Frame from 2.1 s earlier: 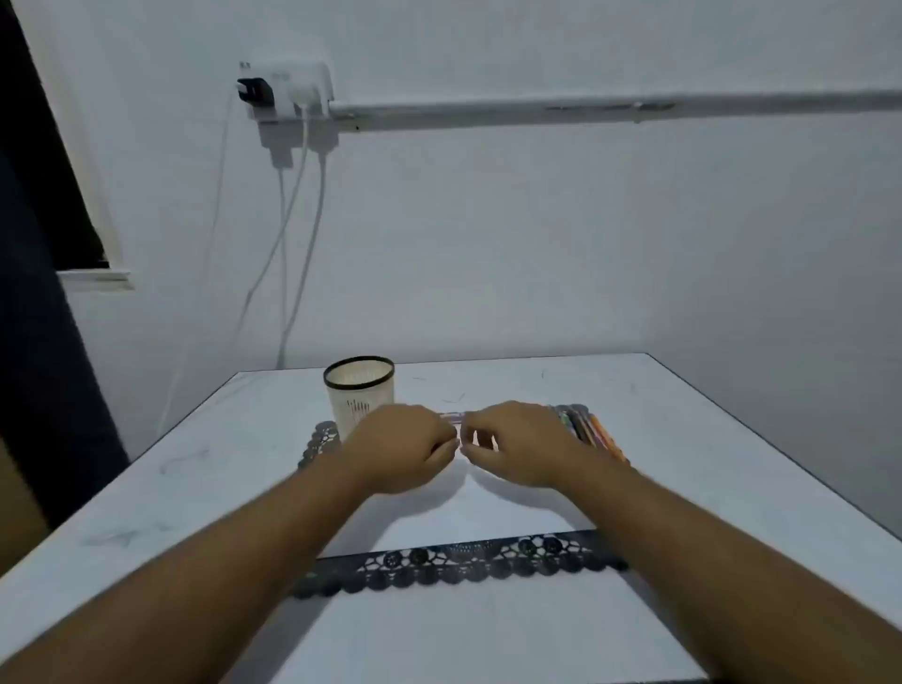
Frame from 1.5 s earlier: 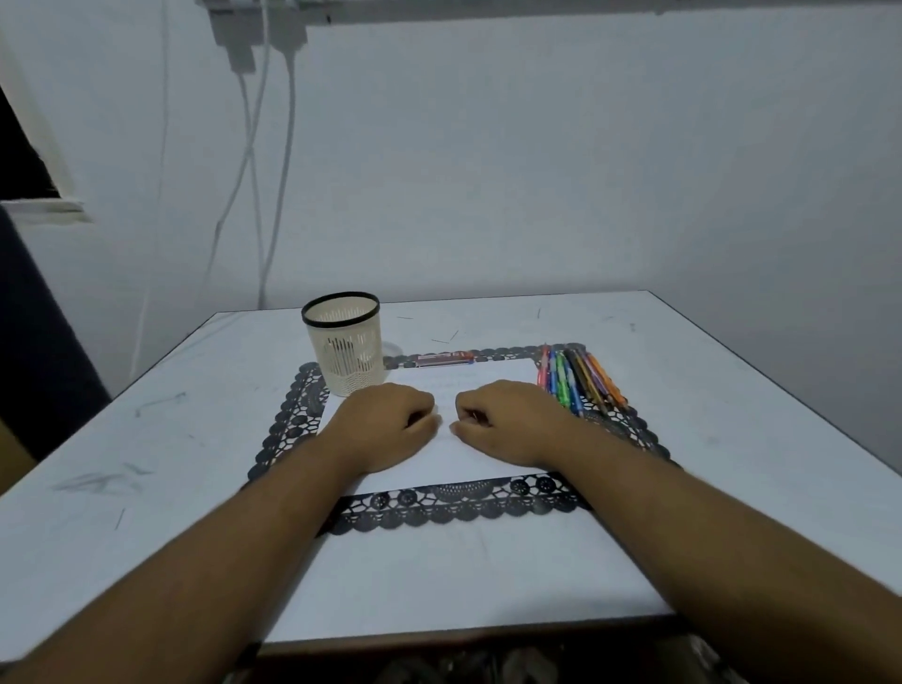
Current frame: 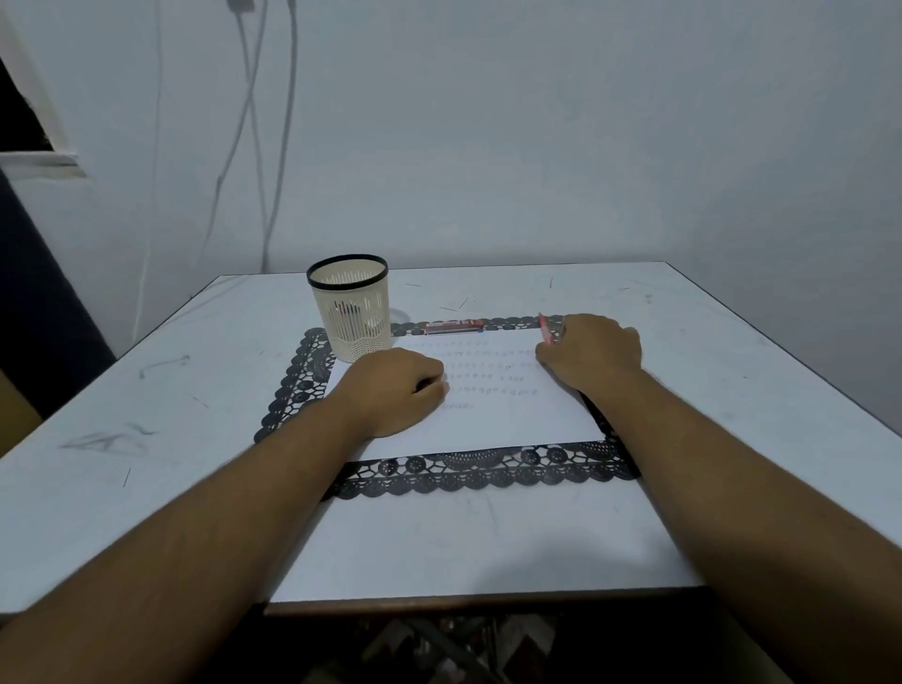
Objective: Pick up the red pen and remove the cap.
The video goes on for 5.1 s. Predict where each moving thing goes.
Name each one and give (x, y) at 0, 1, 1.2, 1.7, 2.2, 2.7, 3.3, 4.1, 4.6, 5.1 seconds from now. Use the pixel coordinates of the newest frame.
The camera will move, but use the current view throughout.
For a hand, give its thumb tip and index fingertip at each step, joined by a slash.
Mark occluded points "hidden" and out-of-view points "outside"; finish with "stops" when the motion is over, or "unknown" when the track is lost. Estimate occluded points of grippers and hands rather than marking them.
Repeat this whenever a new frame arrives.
pinkish-red mechanical pencil: (545, 333) (445, 369) stops
small pencil cap: hidden hidden hidden (484, 367) (486, 367) (498, 361) (461, 358) stops
left hand: (439, 375)/(412, 391) (441, 371)/(418, 378) (438, 371)/(442, 355) (427, 369)/(429, 367) stops
right hand: (550, 344)/(568, 352) (476, 373)/(474, 368) (472, 371)/(470, 371) (496, 356)/(492, 360) (486, 369)/(487, 372) (499, 360)/(502, 363) (479, 349)/(476, 354) (491, 369)/(491, 371) stops

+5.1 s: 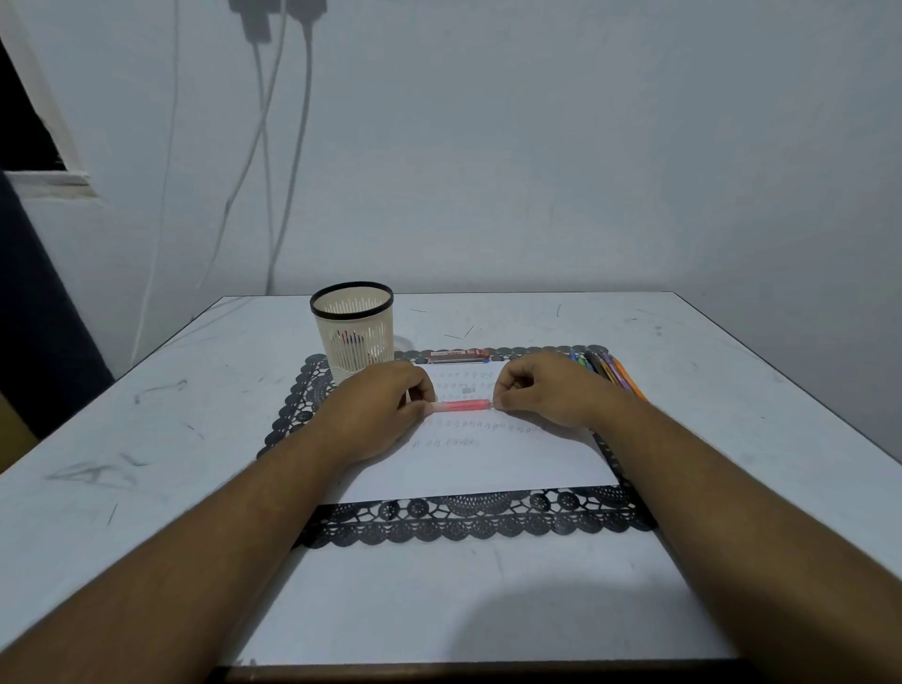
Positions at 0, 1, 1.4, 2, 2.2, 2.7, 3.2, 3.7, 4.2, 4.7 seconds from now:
red pencil lead case: (459, 354) (459, 354) (459, 354) (454, 334) (451, 331) (448, 355) (448, 351) (448, 345) (440, 341) (440, 340)
left hand: (434, 401)/(431, 403) (434, 407)/(432, 407) (438, 408)/(437, 408) (441, 403)/(440, 397) (437, 382)/(439, 359) (428, 370)/(429, 347) (426, 370)/(425, 346) (418, 363)/(420, 342) (425, 349)/(420, 323) (434, 343)/(437, 313)
right hand: (497, 400)/(499, 406) (478, 387)/(479, 393) (493, 347)/(489, 338) (480, 337)/(478, 337) (480, 334)/(477, 330) (471, 356)/(467, 341) (488, 337)/(472, 332) (489, 340)/(480, 343) (469, 358)/(465, 359) (460, 367)/(452, 364)

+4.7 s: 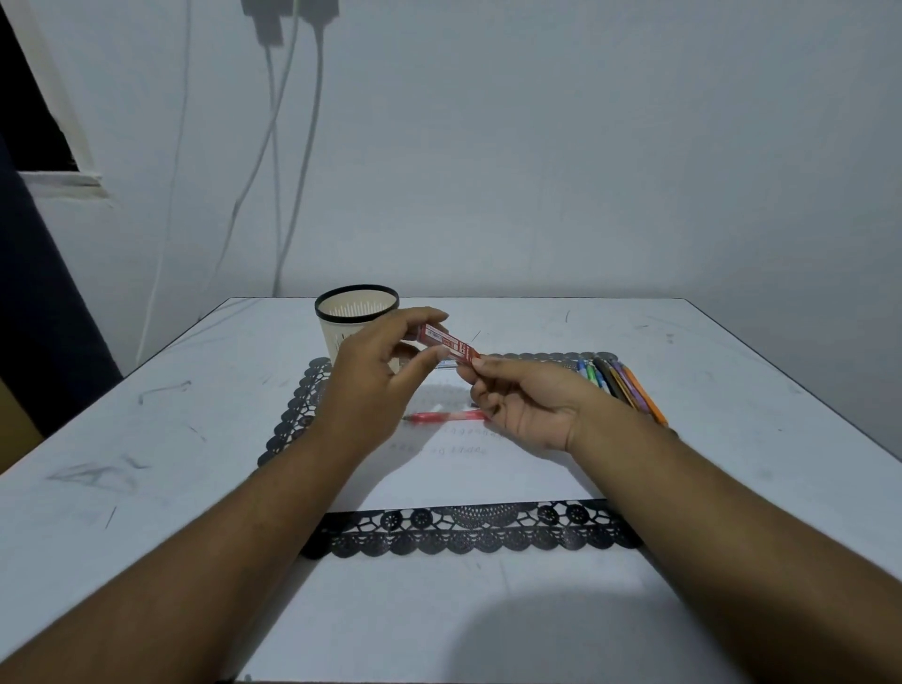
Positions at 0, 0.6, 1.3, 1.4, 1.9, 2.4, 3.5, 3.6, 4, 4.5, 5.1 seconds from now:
left hand: (442, 346)/(445, 316) (443, 342)/(446, 323) (445, 344)/(446, 325) (440, 340)/(439, 322) (439, 332)/(435, 313) (450, 360)/(448, 340) (434, 335)/(440, 322) (438, 342)/(444, 326) (437, 344)/(437, 324) (437, 373)/(443, 349) (446, 385)/(453, 349)
right hand: (468, 372)/(459, 369) (472, 362)/(458, 370) (474, 363)/(455, 372) (474, 362)/(457, 369) (479, 339)/(457, 347) (476, 352)/(464, 351) (458, 354)/(444, 364) (458, 359)/(439, 364) (464, 356)/(450, 360) (486, 337)/(483, 345) (481, 333)/(488, 327)

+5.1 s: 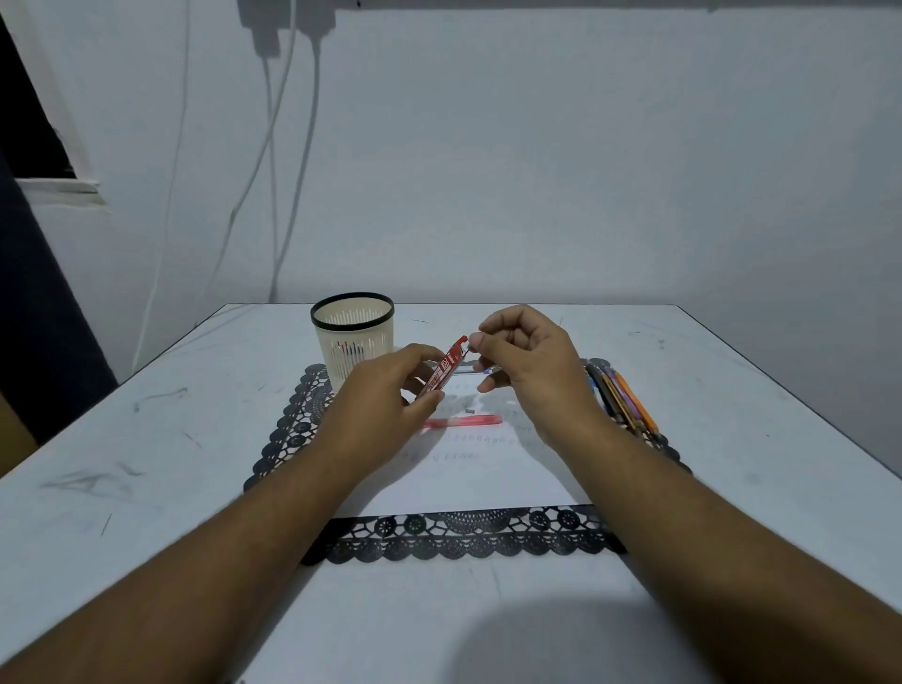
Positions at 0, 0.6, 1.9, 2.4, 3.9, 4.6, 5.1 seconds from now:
red pencil lead case: (445, 367) (448, 368) (451, 367) (448, 367) (455, 370) (456, 369) (477, 332)
left hand: (440, 393)/(447, 357) (442, 395)/(447, 359) (443, 396)/(450, 360) (443, 395)/(451, 352) (450, 400)/(456, 351) (448, 397)/(456, 331) (453, 346)/(484, 311)
right hand: (474, 341)/(481, 336) (481, 341)/(483, 335) (490, 332)/(493, 331) (479, 334)/(483, 332) (488, 331)/(490, 324) (542, 301)/(546, 296) (552, 313)/(554, 304)

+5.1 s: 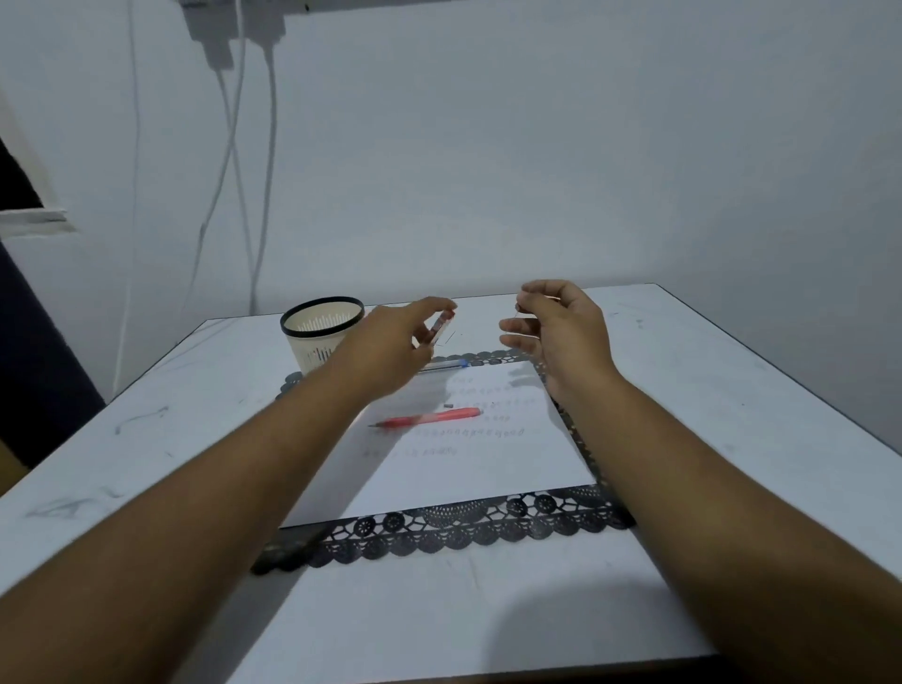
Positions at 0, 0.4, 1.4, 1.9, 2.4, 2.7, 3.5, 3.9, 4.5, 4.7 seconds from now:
pinkish-red mechanical pencil: (427, 417) (427, 417) (438, 415) (434, 425) (411, 361) (415, 359) stops
red pencil lead case: (440, 327) (446, 352) (423, 360) stops
left hand: (426, 343)/(454, 306) (410, 349)/(427, 356) (433, 409)/(432, 396) (430, 416)/(432, 415) (412, 369)/(409, 367) (417, 373)/(416, 368) stops
right hand: (520, 302)/(521, 293) (528, 309)/(528, 301) (512, 326)/(512, 313) (503, 329)/(507, 320) (486, 301)/(495, 294) (481, 289)/(492, 284) (473, 295)/(483, 289) (472, 300)/(479, 291) (470, 301)/(472, 292) (476, 295)/(480, 286)

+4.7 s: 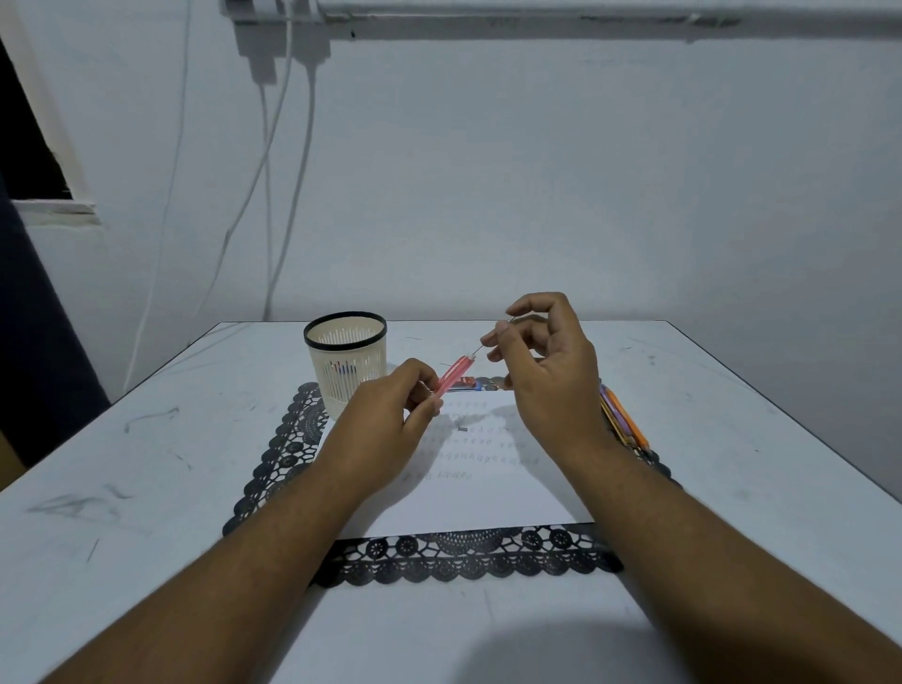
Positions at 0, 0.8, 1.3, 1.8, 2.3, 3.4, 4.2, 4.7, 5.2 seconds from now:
pinkish-red mechanical pencil: (444, 384) (442, 383) (427, 374) (426, 381) (429, 388) (435, 392) (432, 393) (411, 394) (422, 400)
small pencil cap: (462, 429) (462, 429) (462, 429) (462, 426) (491, 379) (469, 366) (468, 373) (441, 370) (454, 381)
left hand: (438, 397)/(440, 390) (437, 396)/(438, 390) (423, 387)/(423, 384) (421, 394)/(422, 389) (424, 401)/(428, 396) (431, 405)/(430, 400) (427, 404)/(426, 397) (406, 406)/(406, 404) (416, 409)/(415, 410)
right hand: (505, 323)/(509, 314) (481, 347)/(470, 346) (470, 416)/(473, 422) (465, 414)/(467, 425) (493, 363)/(482, 355) (474, 359)/(474, 364) (474, 365)/(465, 368) (456, 422)/(448, 415) (477, 378)/(469, 383)

